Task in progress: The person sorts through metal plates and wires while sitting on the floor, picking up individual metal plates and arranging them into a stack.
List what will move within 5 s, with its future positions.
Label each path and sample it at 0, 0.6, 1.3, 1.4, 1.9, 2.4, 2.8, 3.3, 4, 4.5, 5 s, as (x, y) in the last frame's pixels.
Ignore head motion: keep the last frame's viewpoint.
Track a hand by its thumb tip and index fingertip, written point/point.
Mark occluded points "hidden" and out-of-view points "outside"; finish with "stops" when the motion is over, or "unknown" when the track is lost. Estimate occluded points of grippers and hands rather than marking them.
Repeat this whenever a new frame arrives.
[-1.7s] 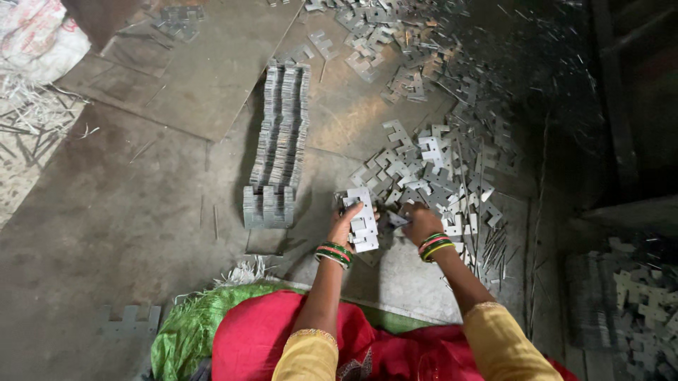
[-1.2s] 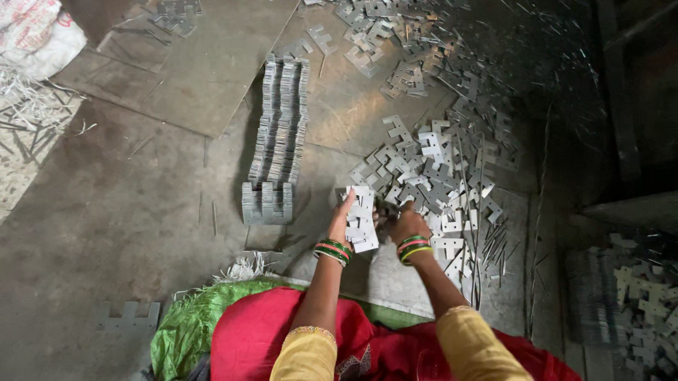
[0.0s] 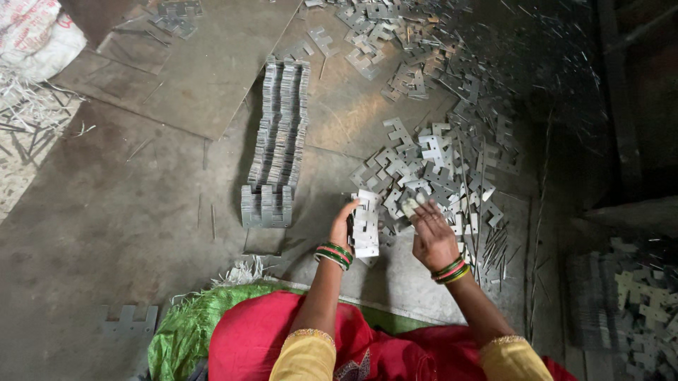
notched metal plate: hidden hidden (422, 202) (415, 217) hidden hidden hidden hidden hidden hidden hidden
left hand: (355, 201)/(371, 204) (367, 209)/(367, 205) (364, 201)/(372, 203) (362, 202)/(370, 204) (362, 200)/(373, 205) (366, 210)/(372, 208) (357, 202)/(372, 205) (368, 208)/(372, 205) (360, 203)/(373, 205) stops
right hand: (424, 226)/(417, 212) (428, 218)/(428, 209) (428, 213)/(423, 194) (428, 223)/(418, 203) (432, 220)/(418, 208) (441, 229)/(437, 222) (431, 224)/(440, 214) (451, 218)/(455, 207) (410, 225)/(412, 207) (413, 216)/(413, 206) (398, 222)/(396, 206)

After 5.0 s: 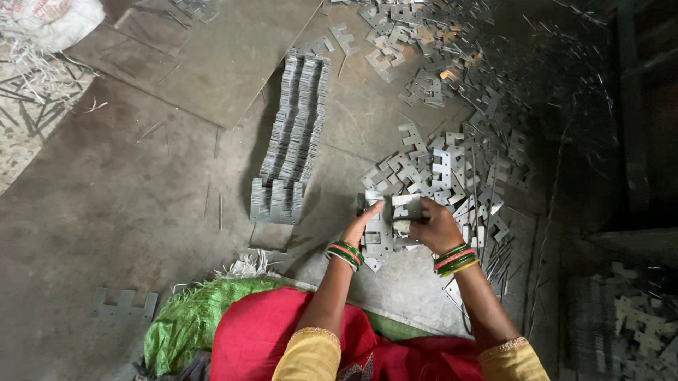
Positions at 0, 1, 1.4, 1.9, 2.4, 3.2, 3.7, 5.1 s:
right hand: (410, 227)/(409, 211) (417, 223)/(419, 204) (421, 226)/(421, 215) (441, 216)/(443, 207) (427, 233)/(431, 220) (428, 233)/(433, 219) (439, 223)/(435, 213) (423, 233)/(424, 222)

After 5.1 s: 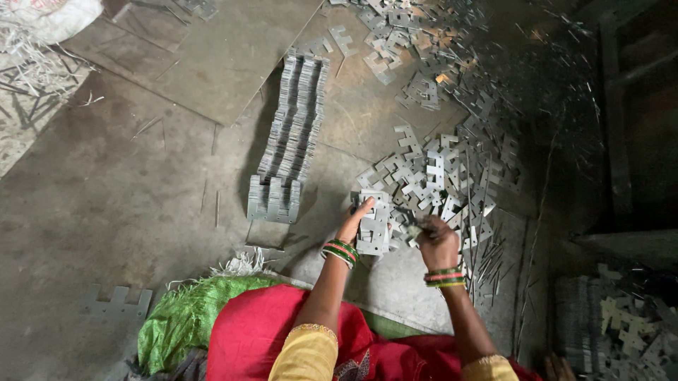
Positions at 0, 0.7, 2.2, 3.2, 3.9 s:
stack of notched metal plates: (373, 222) (373, 225) (370, 223) (417, 291) (401, 277)
left hand: (370, 201)/(379, 204) (368, 200)/(379, 205) (362, 198)/(376, 200) (414, 319)/(412, 272) (374, 232)/(399, 237)
right hand: (420, 235)/(420, 223) (413, 234)/(421, 219) (398, 238)/(400, 231) (405, 301)/(426, 269) (403, 299)/(431, 261)

